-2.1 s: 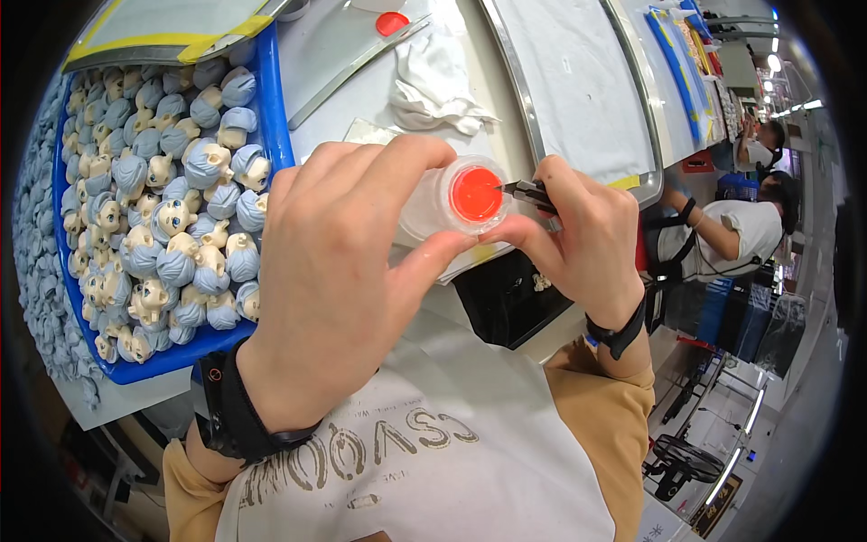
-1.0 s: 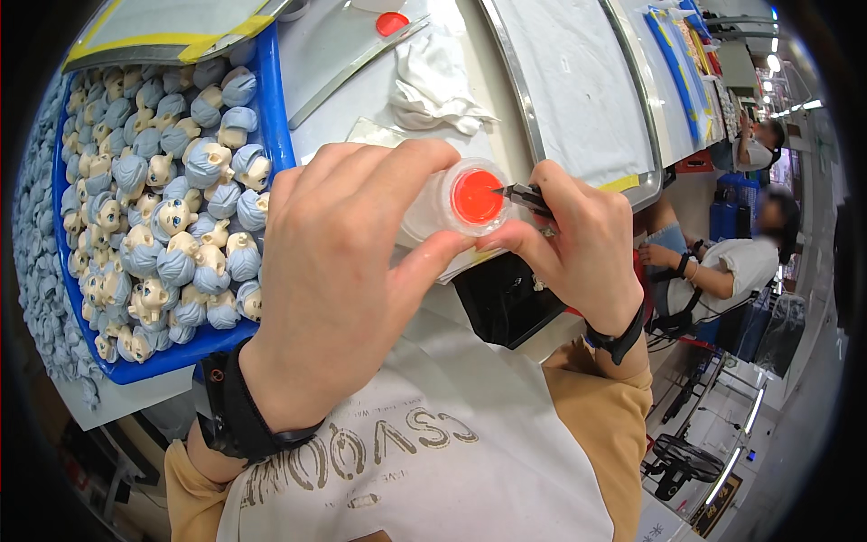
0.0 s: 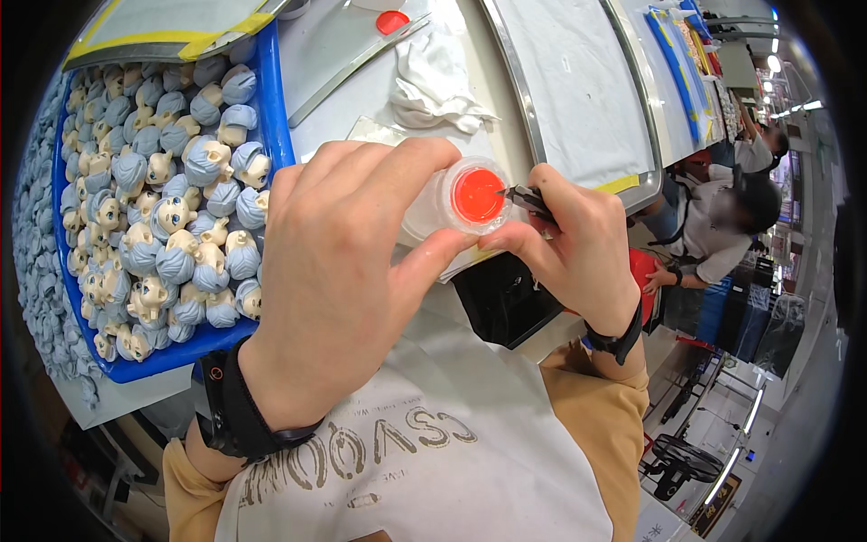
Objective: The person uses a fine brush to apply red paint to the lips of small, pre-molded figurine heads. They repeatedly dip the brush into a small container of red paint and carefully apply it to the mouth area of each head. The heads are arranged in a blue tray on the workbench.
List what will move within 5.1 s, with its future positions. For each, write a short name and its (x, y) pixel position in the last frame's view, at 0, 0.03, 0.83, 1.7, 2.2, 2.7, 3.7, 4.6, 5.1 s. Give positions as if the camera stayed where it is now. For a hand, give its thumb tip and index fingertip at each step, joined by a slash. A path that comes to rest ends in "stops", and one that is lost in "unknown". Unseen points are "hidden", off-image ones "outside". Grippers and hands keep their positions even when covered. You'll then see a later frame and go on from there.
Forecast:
black utility knife: (530, 201) (529, 202) (520, 245) (516, 276) (505, 293) (497, 316) (491, 345) (484, 350) (494, 343)
left hand: (432, 236)/(439, 164) (431, 237)/(439, 167) (423, 277)/(425, 215) (414, 312)/(411, 258) (408, 331)/(404, 286) (403, 351)/(398, 310) (397, 381)/(389, 348) (398, 382)/(392, 349) (406, 383)/(401, 353)
right hand: (468, 248)/(547, 224) (469, 248)/(547, 226) (455, 281)/(535, 262) (444, 315)/(527, 292) (442, 326)/(520, 305) (438, 339)/(512, 328) (428, 373)/(506, 354) (424, 380)/(502, 355) (429, 392)/(505, 345)

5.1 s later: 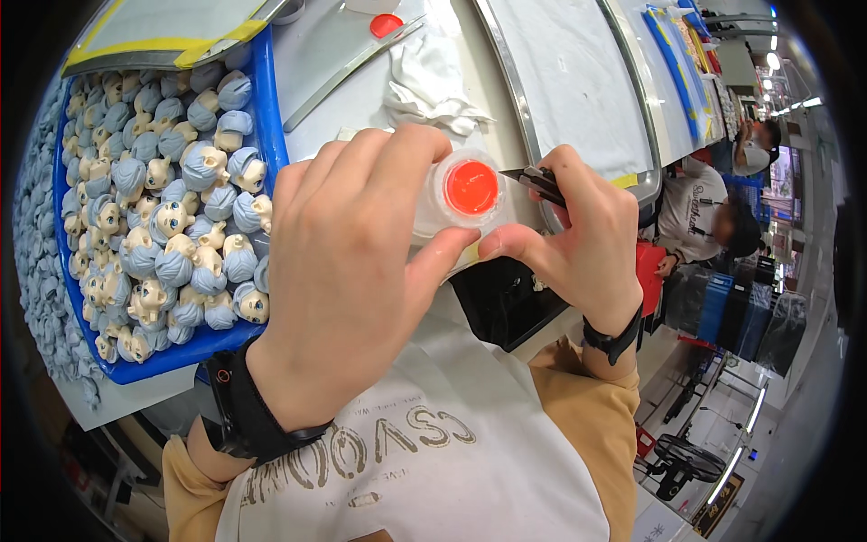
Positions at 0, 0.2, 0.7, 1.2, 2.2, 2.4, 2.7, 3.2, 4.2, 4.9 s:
black utility knife: (540, 182) (537, 186) (530, 188) (542, 187) (519, 207) (520, 216) (520, 202) (518, 203) (517, 207) (535, 214)
right hand: (464, 256)/(552, 195) (469, 273)/(547, 195) (473, 264)/(542, 191) (475, 255)/(553, 194) (457, 270)/(538, 218) (459, 268)/(535, 215) (456, 273)/(537, 202) (454, 271)/(536, 208) (455, 264)/(534, 221) (459, 272)/(543, 225)

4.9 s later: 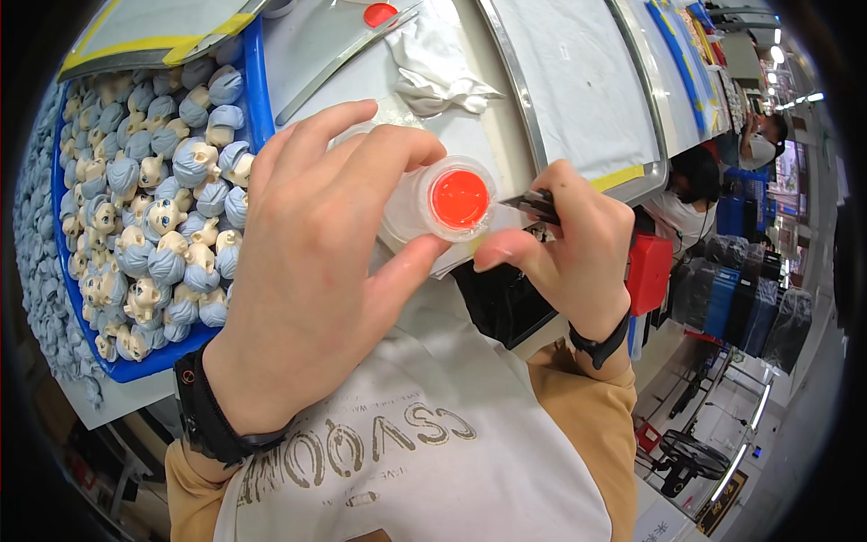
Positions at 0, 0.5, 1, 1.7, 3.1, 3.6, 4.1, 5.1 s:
black utility knife: (538, 205) (644, 428) (627, 451) (627, 410) (424, 306) (415, 296) (414, 294) (458, 304)
left hand: (405, 237)/(423, 162) (383, 478)/(351, 473) (372, 459)/(390, 457) (354, 431)/(335, 403) (336, 274)/(332, 270) (337, 272)/(330, 268) (323, 275)/(323, 266) (274, 322)/(265, 293)
right hand: (458, 265)/(546, 216) (433, 426)/(604, 376) (428, 421)/(574, 393) (436, 413)/(566, 360) (435, 323)/(426, 295) (440, 323)/(422, 291) (437, 319)/(424, 290) (457, 316)/(452, 293)

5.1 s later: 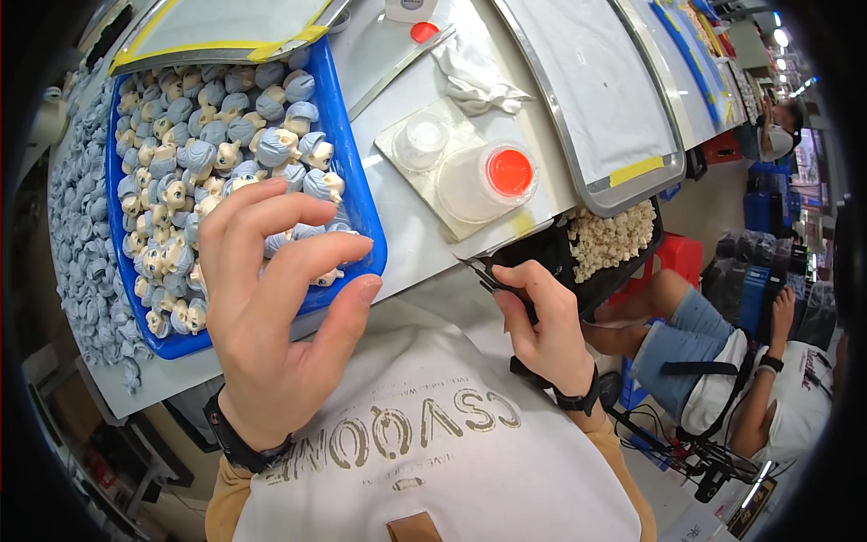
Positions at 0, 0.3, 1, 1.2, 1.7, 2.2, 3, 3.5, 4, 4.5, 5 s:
black utility knife: (504, 286) (501, 282) (509, 293) (510, 284) (497, 280) (497, 278) (499, 282) (529, 303) (645, 252) (626, 220) (603, 249)
right hand: (503, 298)/(499, 275) (505, 296)/(494, 271) (519, 305)/(508, 285) (506, 301)/(503, 272) (502, 294)/(495, 271) (502, 295)/(495, 274) (499, 289)/(498, 273) (523, 311)/(534, 301) (655, 249)/(659, 209) (618, 227)/(620, 156) (581, 230)/(593, 195)

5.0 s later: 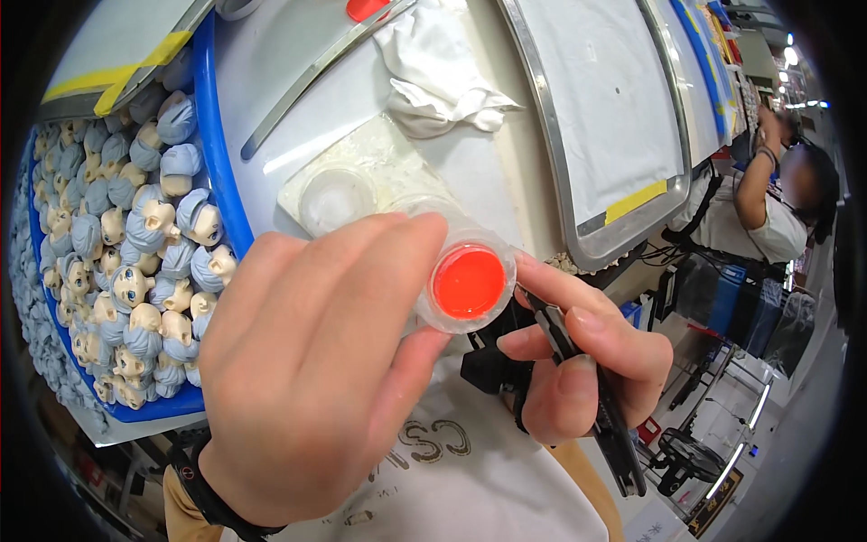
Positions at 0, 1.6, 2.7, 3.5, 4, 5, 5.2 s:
black utility knife: (587, 386) (590, 397) (611, 407) (619, 390) (607, 411) (611, 418) (612, 421)
left hand: (394, 332)/(414, 229) (395, 338)/(419, 230) (403, 326)/(427, 229) (400, 325)/(423, 228) (406, 326)/(425, 231) (408, 322)/(430, 227) (408, 324)/(436, 226)
right hand: (563, 348)/(591, 303) (544, 368)/(574, 294) (564, 339)/(571, 276) (588, 336)/(589, 276) (563, 347)/(577, 277) (530, 310)/(548, 289) (549, 305)/(551, 270)

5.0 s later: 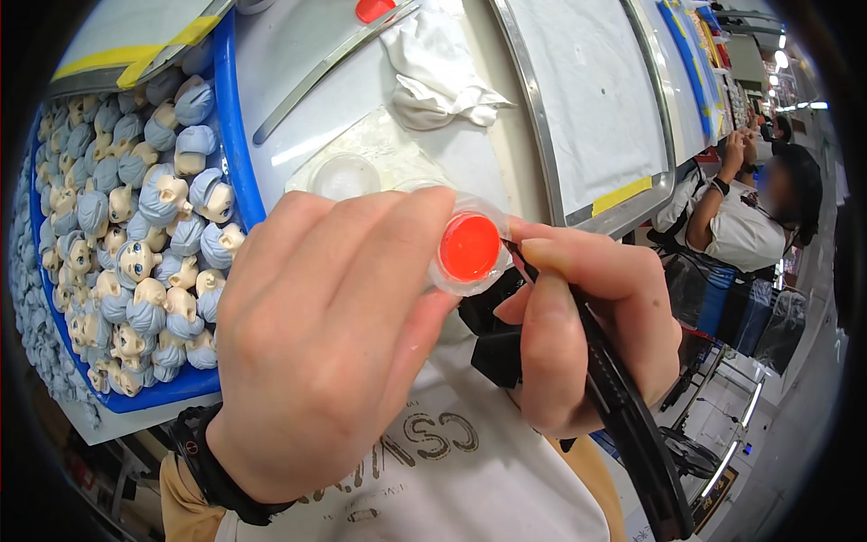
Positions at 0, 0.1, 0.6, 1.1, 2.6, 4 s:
black utility knife: (610, 379) (611, 378) (625, 364) (612, 375) (604, 351) (598, 368)
right hand: (526, 282)/(543, 257) (544, 272)/(545, 238) (568, 270)/(549, 238) (557, 278)/(549, 238) (542, 290)/(558, 241) (523, 301)/(544, 264)

